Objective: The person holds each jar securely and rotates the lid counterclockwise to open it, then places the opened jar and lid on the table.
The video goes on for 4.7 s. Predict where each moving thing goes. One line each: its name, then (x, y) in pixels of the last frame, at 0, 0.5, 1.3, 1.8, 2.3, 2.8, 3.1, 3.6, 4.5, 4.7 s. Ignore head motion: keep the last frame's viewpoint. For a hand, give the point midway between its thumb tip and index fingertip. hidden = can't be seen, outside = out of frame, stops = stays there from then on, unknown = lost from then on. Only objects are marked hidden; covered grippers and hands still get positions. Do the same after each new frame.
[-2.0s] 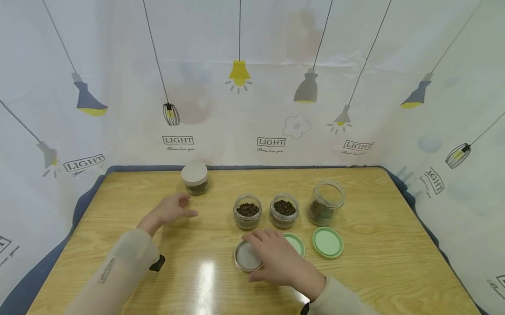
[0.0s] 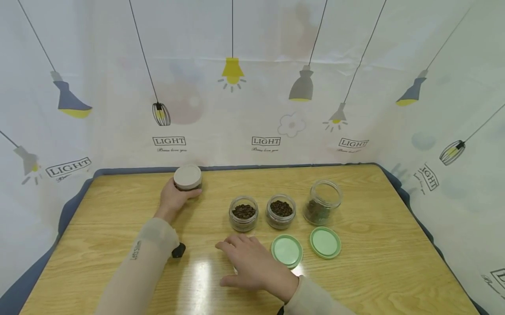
small clear jar of coffee beans: (189, 184) (187, 186) (193, 207) (205, 227) (212, 241) (216, 250) (216, 252) (217, 252) (219, 258) (220, 261)
pale gray jar lid: (187, 175) (186, 178) (192, 199) (204, 219) (211, 234) (220, 244) (221, 247) (221, 247) (223, 254) (225, 258)
left hand: (195, 182) (194, 184) (199, 205) (209, 223) (216, 236) (224, 243) (225, 246) (226, 248) (229, 257) (230, 260)
right hand: (221, 258) (220, 258) (220, 260) (226, 256) (229, 238) (217, 237) (218, 240) (219, 239) (221, 251) (221, 256)

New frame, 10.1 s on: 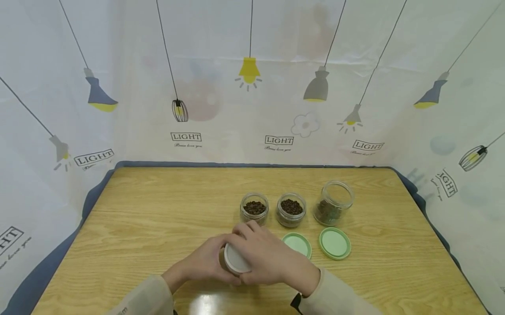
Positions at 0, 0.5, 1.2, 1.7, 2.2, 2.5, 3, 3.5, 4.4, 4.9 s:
right hand: (231, 254) (230, 241) (234, 249) (233, 256) (229, 240) (234, 241) (234, 247) (234, 256) stops

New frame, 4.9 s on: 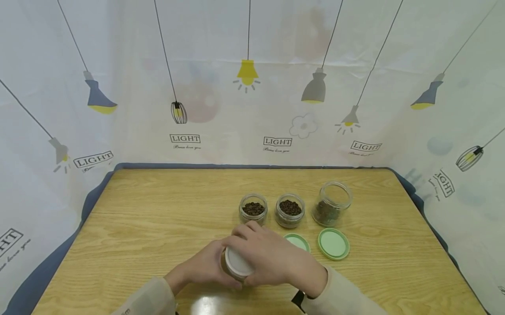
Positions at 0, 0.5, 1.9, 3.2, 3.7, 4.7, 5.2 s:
small clear jar of coffee beans: (237, 262) (231, 255) (219, 221) (217, 211) stops
pale gray jar lid: (242, 258) (248, 260) (256, 269) (254, 271) (251, 270) (242, 272) (236, 262)
left hand: (246, 261) (242, 252) (225, 218) (222, 209) (222, 210) (201, 214) unknown
right hand: (234, 258) (240, 257) (247, 270) (245, 269) (243, 271) (235, 268) (232, 255)

